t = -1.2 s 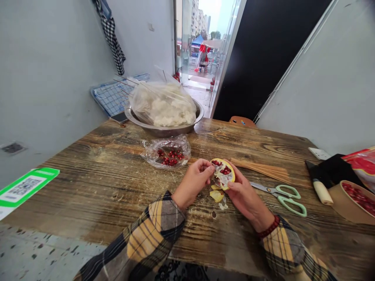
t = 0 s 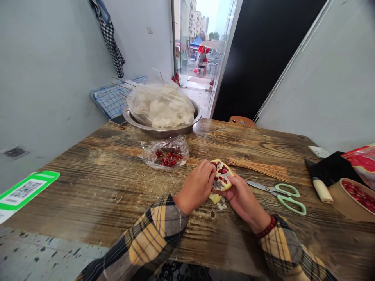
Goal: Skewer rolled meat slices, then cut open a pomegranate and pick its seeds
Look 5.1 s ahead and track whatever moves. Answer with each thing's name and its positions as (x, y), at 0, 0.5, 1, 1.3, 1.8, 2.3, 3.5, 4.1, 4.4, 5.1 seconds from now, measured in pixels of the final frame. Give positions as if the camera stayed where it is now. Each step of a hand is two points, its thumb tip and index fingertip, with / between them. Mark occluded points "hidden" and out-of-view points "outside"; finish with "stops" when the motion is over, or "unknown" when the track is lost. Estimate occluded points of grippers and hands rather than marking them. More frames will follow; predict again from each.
opened pomegranate piece: (221, 175) (227, 174) (229, 173) (232, 174) (229, 180) (230, 169) (225, 172) (226, 172) (224, 173) (230, 175)
left hand: (216, 173)/(217, 179) (213, 164)/(210, 168) (211, 167)/(210, 172) (215, 174)/(217, 176) (222, 173)/(219, 174) (218, 170)/(215, 169) (212, 174)/(212, 177) (212, 175)/(212, 175) (211, 177)/(211, 177) (213, 168)/(211, 172)
right hand: (227, 176)/(220, 167) (234, 172)/(225, 165) (238, 170)/(226, 168) (241, 166)/(227, 167) (243, 165)/(223, 169) (240, 167)/(231, 161) (233, 172)/(230, 162) (232, 171)/(230, 162) (231, 172)/(229, 162) (241, 166)/(228, 165)

